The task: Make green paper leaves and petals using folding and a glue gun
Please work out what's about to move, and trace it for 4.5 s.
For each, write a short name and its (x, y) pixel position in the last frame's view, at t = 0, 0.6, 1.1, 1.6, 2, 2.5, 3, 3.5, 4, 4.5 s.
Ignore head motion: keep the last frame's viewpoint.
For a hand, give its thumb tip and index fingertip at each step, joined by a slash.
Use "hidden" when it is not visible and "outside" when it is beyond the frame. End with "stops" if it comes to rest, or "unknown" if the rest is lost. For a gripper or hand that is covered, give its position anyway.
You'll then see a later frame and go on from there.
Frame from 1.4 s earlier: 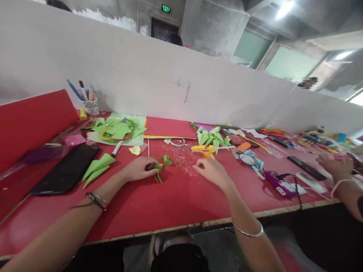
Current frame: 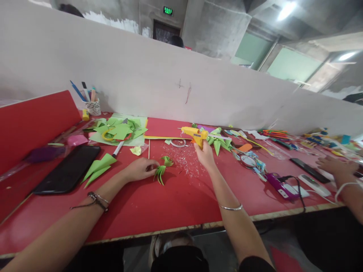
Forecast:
yellow glue gun: (197, 135) (184, 145) stops
larger green paper leaf cluster: (161, 173) (156, 155) (158, 154) (158, 154) (157, 153) (157, 155) stops
left hand: (157, 170)/(159, 171) (153, 156)/(151, 160) (155, 157)/(151, 162) (155, 157)/(152, 162) (154, 156)/(151, 161) (154, 157)/(151, 162) (153, 157)/(151, 163) (155, 159)/(157, 159) (154, 155)/(153, 159) (154, 156)/(154, 160)
right hand: (195, 143)/(196, 140) (177, 151)/(184, 148) (181, 152)/(183, 152) (184, 152)/(184, 153) (184, 153)/(184, 155) (183, 153)/(184, 157) stops

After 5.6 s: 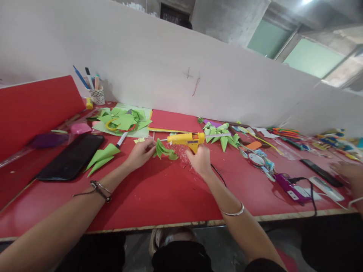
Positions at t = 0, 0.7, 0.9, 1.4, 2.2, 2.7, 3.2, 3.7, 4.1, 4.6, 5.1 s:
larger green paper leaf cluster: (161, 148) (160, 148) (160, 148) (159, 146) (156, 142) (157, 144) (158, 146) (158, 146) (158, 145) (157, 144) (155, 142)
left hand: (157, 147)/(156, 151) (157, 147)/(156, 151) (157, 147)/(156, 151) (156, 145)/(156, 149) (150, 142)/(150, 147) (152, 143)/(152, 148) (153, 145)/(153, 149) (154, 145)/(154, 149) (155, 145)/(154, 149) (153, 143)/(153, 148) (151, 142)/(151, 147)

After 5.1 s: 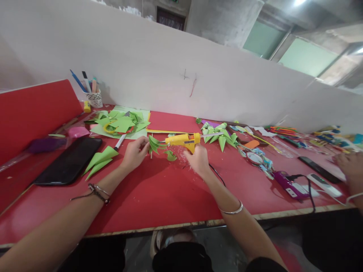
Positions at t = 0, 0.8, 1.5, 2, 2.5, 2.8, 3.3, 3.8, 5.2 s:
yellow glue gun: (186, 141) (196, 138) (210, 141) stops
larger green paper leaf cluster: (154, 144) (153, 144) (153, 145) (158, 152) (158, 157) (159, 158) (160, 162) stops
smaller green paper leaf cluster: (171, 156) (171, 156) (171, 156) (171, 156) (172, 156) (173, 158) (170, 164) stops
left hand: (150, 144)/(150, 148) (149, 144)/(149, 148) (149, 144)/(150, 148) (154, 149)/(153, 152) (154, 154)/(155, 156) (155, 155)/(157, 157) (159, 157)/(160, 160) (159, 156)/(161, 158) (160, 157)/(163, 158)
right hand: (186, 150)/(187, 151) (196, 144)/(199, 141) (207, 149)/(213, 147) (200, 151)/(203, 154) (177, 153)/(171, 152) (177, 155)/(172, 154) (172, 162)/(169, 163) (173, 160)/(170, 160) (172, 159)/(170, 160)

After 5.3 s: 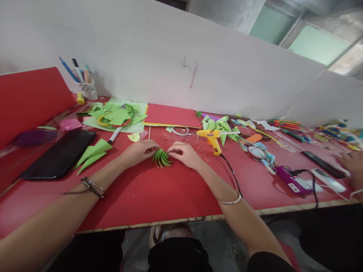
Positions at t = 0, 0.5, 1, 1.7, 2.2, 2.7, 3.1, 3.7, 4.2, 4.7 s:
left hand: (157, 151)/(160, 151) (156, 152)/(157, 151) (157, 149)/(158, 148) (158, 155)/(157, 157) (157, 155)/(157, 159) (158, 156)/(156, 160) (159, 156)/(155, 159) (159, 155)/(155, 159) (159, 155)/(155, 159) (159, 156)/(159, 157)
right hand: (169, 153)/(167, 154) (168, 155)/(167, 156) (171, 153)/(169, 150) (168, 158)/(169, 158) stops

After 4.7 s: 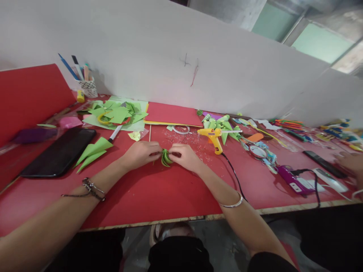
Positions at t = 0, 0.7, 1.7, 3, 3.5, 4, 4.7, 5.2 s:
larger green paper leaf cluster: (164, 157) (164, 152) (164, 153) (165, 148) (165, 145) (166, 151) stops
smaller green paper leaf cluster: (168, 158) (167, 153) (167, 155) (168, 151) (168, 148) (168, 153) stops
left hand: (160, 154)/(159, 156) (161, 150)/(162, 149) (161, 152)/(160, 156) (161, 150)/(163, 150) (161, 150)/(162, 152) stops

